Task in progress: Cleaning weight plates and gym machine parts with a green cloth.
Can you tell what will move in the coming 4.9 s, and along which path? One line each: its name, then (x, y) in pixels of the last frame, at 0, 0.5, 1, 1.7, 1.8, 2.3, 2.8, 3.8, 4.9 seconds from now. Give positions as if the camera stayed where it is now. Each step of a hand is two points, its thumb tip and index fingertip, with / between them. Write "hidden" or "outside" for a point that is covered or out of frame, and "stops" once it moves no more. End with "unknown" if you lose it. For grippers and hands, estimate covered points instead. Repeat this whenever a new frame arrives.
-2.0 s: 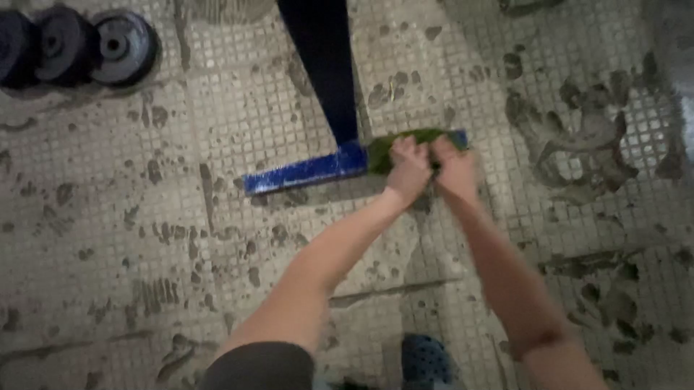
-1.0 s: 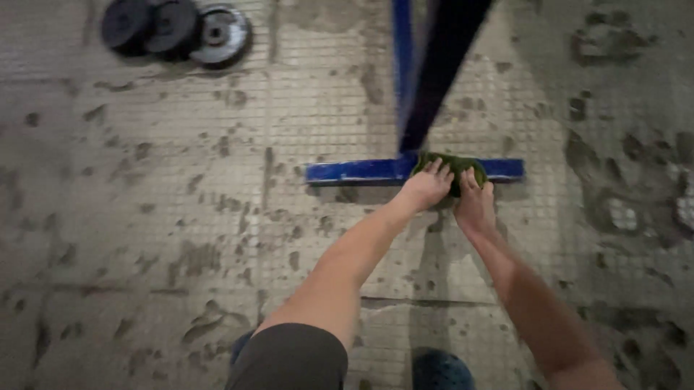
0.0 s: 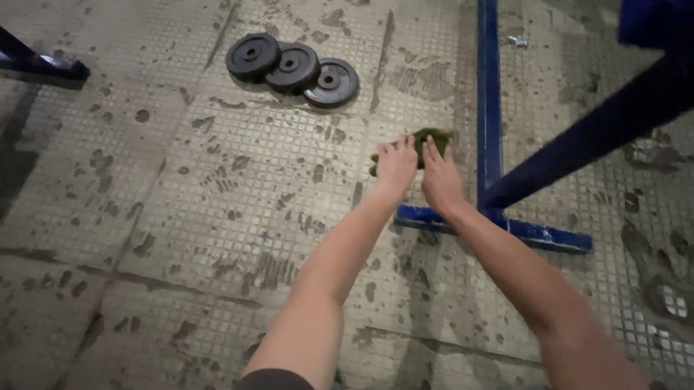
green cloth: (419, 147) (288, 92) (237, 68) (247, 10) outside (255, 9) outside (289, 36) (270, 50)
left hand: (407, 157)/(409, 136) (273, 104)/(275, 83) (226, 91)/(215, 66) (233, 18)/(230, 8) (224, 2)/outside (241, 6)/outside outside (272, 44)/(286, 40) (260, 66)/(268, 56)
right hand: (430, 176)/(426, 142) (311, 116)/(289, 82) (256, 91)/(232, 60) (256, 37)/(244, 7) (253, 23)/outside (264, 23)/(261, 7) (283, 7)/outside (287, 44)/(291, 37) (266, 51)/(264, 39)

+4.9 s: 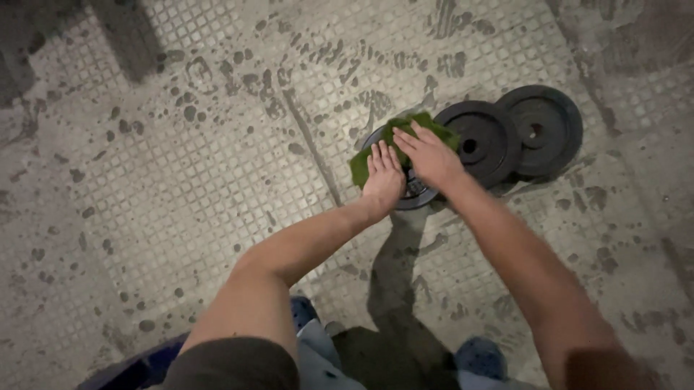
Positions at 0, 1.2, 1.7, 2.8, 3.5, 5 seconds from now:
green cloth: (401, 144) (424, 141) (401, 170) (417, 179) (404, 187) (406, 117)
left hand: (392, 172)/(389, 148) (402, 155)/(421, 133) (378, 198)/(378, 173) (398, 201)/(412, 177) (385, 211)/(399, 188) (403, 136)/(410, 109)
right hand: (414, 159)/(393, 139) (430, 158)/(435, 130) (398, 189)/(381, 172) (443, 208)/(421, 173) (435, 206)/(410, 187) (418, 152)/(427, 114)

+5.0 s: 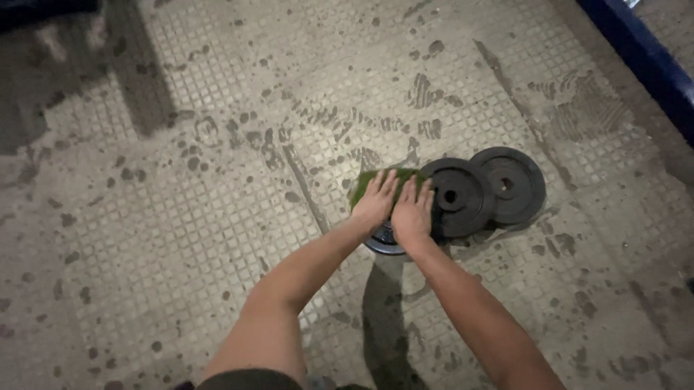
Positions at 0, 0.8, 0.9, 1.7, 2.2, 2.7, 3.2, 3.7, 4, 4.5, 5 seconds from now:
green cloth: (393, 185) (382, 192) (395, 196) (400, 205) (451, 188) (485, 194) (495, 203) stops
black weight plate: (389, 217) (389, 217) (389, 217) (389, 217) (389, 217) (389, 217) (401, 216) (400, 209) (381, 217) (370, 192) (381, 190)
left hand: (390, 199)/(395, 177) (386, 204)/(390, 183) (398, 208)/(406, 187) (405, 224)/(418, 204) (444, 200)/(456, 176) (449, 201)/(461, 172) (409, 187)/(409, 177) (420, 171)/(402, 165) (401, 185)/(396, 180) (391, 185)/(403, 178) (384, 185)/(398, 154)
right hand: (403, 215)/(410, 181) (407, 209)/(406, 185) (412, 222)/(421, 195) (426, 229)/(428, 207) (468, 205)/(469, 180) (472, 210)/(488, 191) (418, 239)/(427, 247) (414, 233)/(436, 221) (359, 240)/(372, 234) (414, 194)/(414, 186) (395, 206)/(414, 194)

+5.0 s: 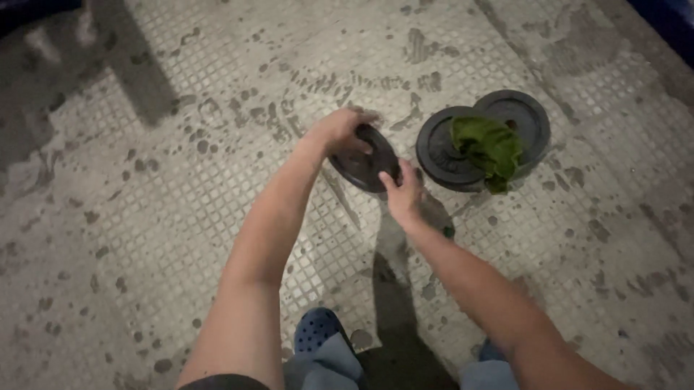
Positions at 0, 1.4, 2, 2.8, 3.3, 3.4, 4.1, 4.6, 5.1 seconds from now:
green cloth: (489, 147) (490, 133) (497, 131) (408, 168) (413, 163) (412, 162) (406, 165) (415, 183) (417, 178)
black weight plate: (363, 158) (406, 186) stops
left hand: (366, 153)/(376, 121) (454, 153)/(439, 134) (476, 151)/(482, 139) (387, 202)/(387, 174) (394, 185)/(395, 163) (391, 183)/(390, 160) (390, 188)/(392, 168) (408, 199)/(420, 175) (406, 191)/(413, 170)
right hand: (381, 173)/(398, 159) (487, 161)/(503, 150) (493, 162)/(489, 145) (415, 183)/(397, 171) (424, 177)/(403, 159) (424, 177)/(400, 160) (422, 174)/(400, 159) (442, 198)/(426, 181) (440, 193)/(427, 175)

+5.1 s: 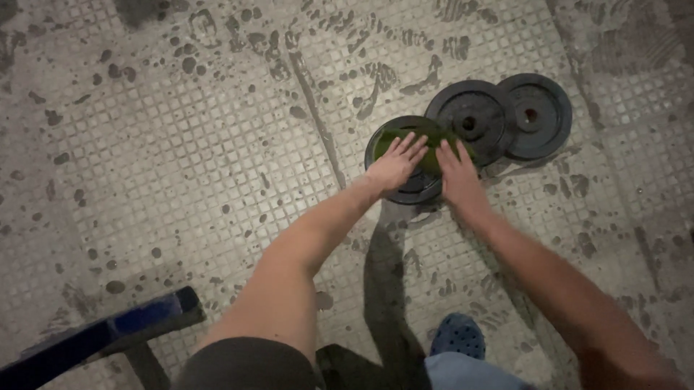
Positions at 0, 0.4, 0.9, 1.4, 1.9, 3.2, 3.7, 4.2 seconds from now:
green cloth: (425, 151) (415, 155) (396, 185) (391, 178) (368, 181) (450, 189) (496, 88) (529, 115)
left hand: (407, 164)/(421, 143) (402, 160)/(409, 136) (393, 192)/(381, 163) (367, 170)/(375, 148) (364, 200)/(374, 174) (420, 185)/(420, 177) (476, 110)/(479, 103) (450, 133)/(458, 103)
right hand: (445, 174)/(435, 151) (431, 156)/(422, 135) (403, 180)/(384, 163) (397, 187)/(382, 154) (402, 198)/(379, 177) (449, 184)/(433, 170) (493, 131)/(494, 96) (462, 149)/(484, 123)

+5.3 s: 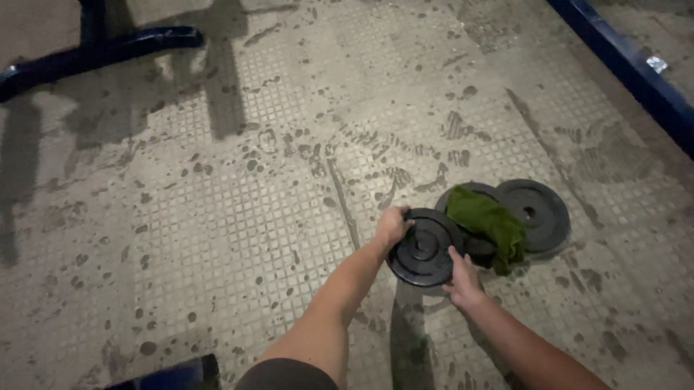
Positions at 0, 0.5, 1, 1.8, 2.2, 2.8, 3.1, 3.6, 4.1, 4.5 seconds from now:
black weight plate: (425, 246) (420, 255) (393, 231) outside outside outside outside outside outside outside
left hand: (412, 222)/(408, 211) (411, 223)/(402, 215) (366, 202)/(355, 204) outside outside outside outside outside outside outside
right hand: (451, 246)/(466, 252) (446, 267)/(455, 263) (410, 217)/(426, 203) outside outside outside outside outside outside outside

